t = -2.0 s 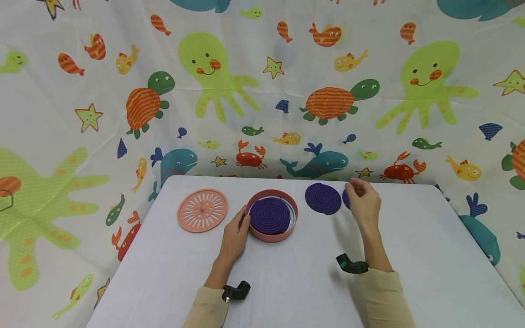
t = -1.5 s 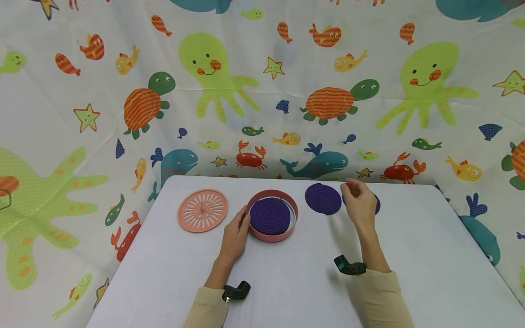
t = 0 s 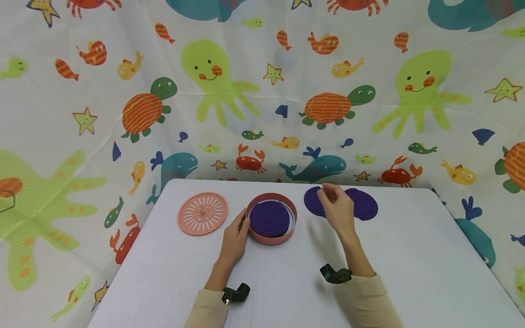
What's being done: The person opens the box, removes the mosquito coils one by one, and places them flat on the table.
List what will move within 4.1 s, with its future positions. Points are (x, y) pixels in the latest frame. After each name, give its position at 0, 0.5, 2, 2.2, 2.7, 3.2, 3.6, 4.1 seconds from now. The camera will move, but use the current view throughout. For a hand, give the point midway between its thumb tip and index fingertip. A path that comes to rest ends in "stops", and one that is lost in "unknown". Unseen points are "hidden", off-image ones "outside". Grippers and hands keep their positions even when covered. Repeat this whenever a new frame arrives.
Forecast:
right hand: (317, 188) (304, 191) (280, 198) (278, 200) (275, 205) (273, 207) stops

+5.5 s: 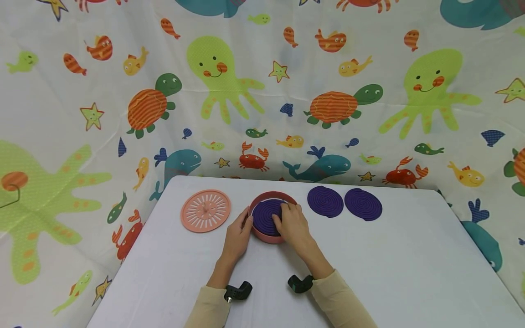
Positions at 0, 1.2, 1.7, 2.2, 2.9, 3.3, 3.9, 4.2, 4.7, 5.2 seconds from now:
purple mosquito coil: (272, 217) (272, 215) (271, 215) (270, 215) (270, 215) (270, 215) (272, 214) (275, 211) (281, 207) (285, 205)
right hand: (273, 211) (278, 204) (276, 205) (274, 208) (274, 211) (274, 211) (278, 208) (281, 206) (289, 201) (293, 201)

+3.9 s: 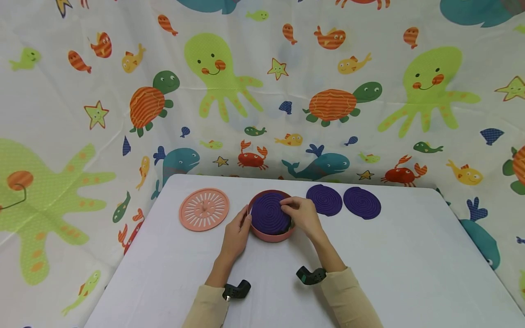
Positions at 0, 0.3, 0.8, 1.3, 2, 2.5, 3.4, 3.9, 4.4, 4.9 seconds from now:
purple mosquito coil: (271, 212) (273, 210) (280, 205) (283, 204) (293, 205) (300, 206) (313, 209) (321, 212) (327, 219) (328, 222)
right hand: (277, 206) (280, 204) (287, 200) (292, 199) (301, 201) (309, 202) (323, 206) (331, 209) (336, 215) (338, 217)

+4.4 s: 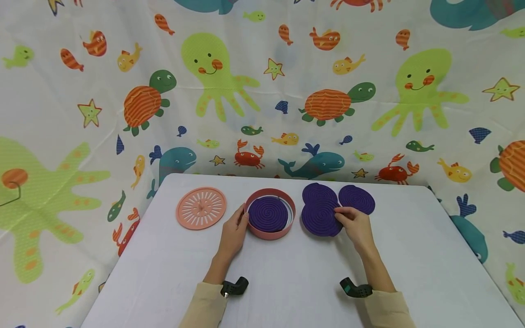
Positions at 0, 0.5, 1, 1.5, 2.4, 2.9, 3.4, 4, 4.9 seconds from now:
purple mosquito coil: (322, 217) (324, 219) (325, 221) (327, 225) (341, 222) (354, 213) (367, 206) (383, 200) (391, 200)
right hand: (332, 212) (333, 215) (335, 217) (336, 220) (351, 216) (365, 209) (378, 204) (392, 199) unknown

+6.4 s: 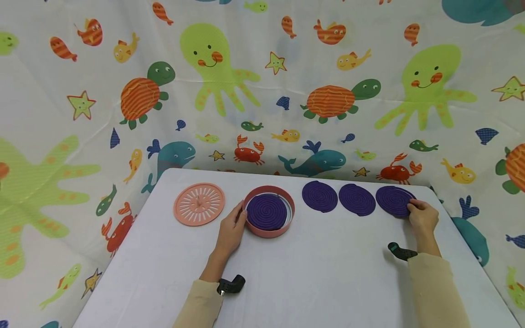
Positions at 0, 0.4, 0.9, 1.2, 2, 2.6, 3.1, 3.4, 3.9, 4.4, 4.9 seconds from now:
right hand: (407, 204) (410, 205) (409, 207) (408, 208) (408, 201) (397, 184) (382, 174) (372, 172) (363, 176) (345, 184) (329, 184)

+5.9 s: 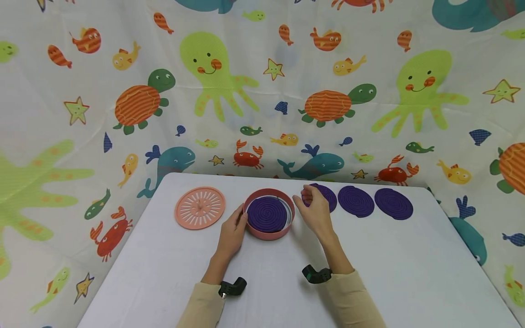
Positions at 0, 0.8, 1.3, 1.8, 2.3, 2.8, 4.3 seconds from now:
right hand: (295, 192) (278, 198) (274, 199) (270, 203) stops

